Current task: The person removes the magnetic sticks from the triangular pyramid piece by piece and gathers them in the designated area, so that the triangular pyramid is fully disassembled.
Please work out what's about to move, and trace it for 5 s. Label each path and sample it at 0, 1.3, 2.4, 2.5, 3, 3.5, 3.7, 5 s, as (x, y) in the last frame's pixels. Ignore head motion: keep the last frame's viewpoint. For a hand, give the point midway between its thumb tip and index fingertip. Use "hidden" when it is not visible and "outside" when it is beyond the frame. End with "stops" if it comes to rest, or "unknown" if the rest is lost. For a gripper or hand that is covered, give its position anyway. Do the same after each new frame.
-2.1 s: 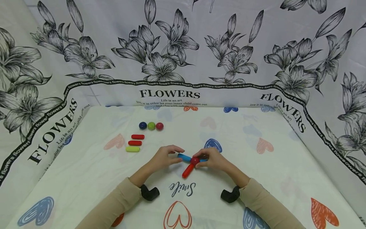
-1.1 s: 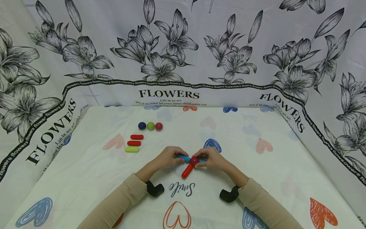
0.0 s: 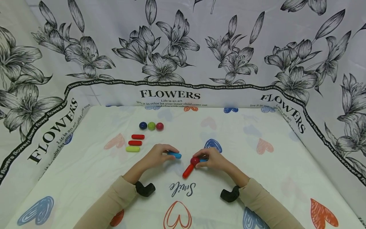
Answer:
blue magnetic stick: (174, 155) (150, 153) (131, 155) stops
left hand: (173, 157) (148, 155) (130, 157) (129, 157) (127, 157) (131, 154) (135, 155) (176, 166)

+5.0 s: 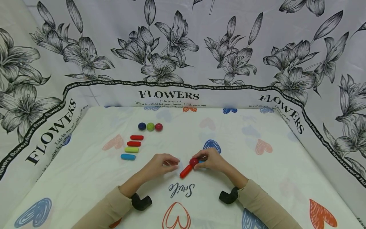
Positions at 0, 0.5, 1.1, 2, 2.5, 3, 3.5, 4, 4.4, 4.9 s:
red magnetic stick: (186, 171) (186, 171) (186, 171) (187, 170) (186, 169) (181, 170) (173, 168) (163, 165) (155, 164) (146, 163)
left hand: (175, 167) (182, 171) (184, 172) (184, 172) (182, 172) (178, 173) (170, 171) (161, 168) (153, 166) (143, 166)

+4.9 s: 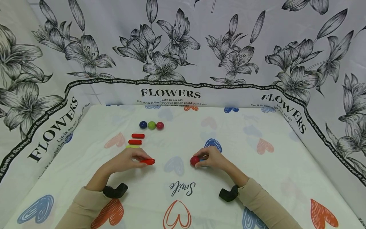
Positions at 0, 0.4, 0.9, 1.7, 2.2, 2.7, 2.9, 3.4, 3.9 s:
red magnetic stick: (148, 162) (141, 163) (134, 163) (125, 163) stops
left hand: (144, 164) (136, 165) (128, 165) (120, 165) (120, 166) (120, 164) (121, 163) (129, 161) (148, 168)
right hand: (191, 163) (191, 163) (191, 163) (191, 163) (191, 163) (190, 162) (189, 161) (189, 157) (187, 156)

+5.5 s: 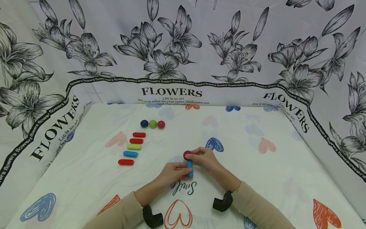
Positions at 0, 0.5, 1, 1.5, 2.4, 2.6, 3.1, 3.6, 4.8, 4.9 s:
red magnetic ball: (188, 155) (188, 155) (187, 147) (182, 138) (176, 125) (176, 124) stops
right hand: (184, 156) (184, 156) (184, 146) (177, 137) (172, 124) (171, 123) (171, 123) (168, 123) (175, 123) (176, 123)

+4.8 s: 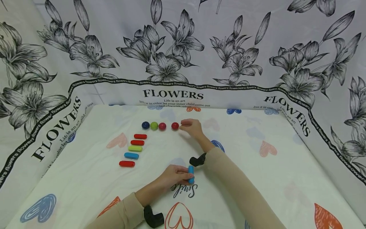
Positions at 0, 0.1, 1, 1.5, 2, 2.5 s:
blue magnetic stick: (191, 174) (191, 174) (180, 169) (166, 167) (150, 168) (136, 170)
left hand: (190, 176) (190, 176) (178, 170) (163, 170) (148, 171) (133, 172)
right hand: (176, 125) (177, 125) (185, 136) (187, 144) (191, 149) (194, 152)

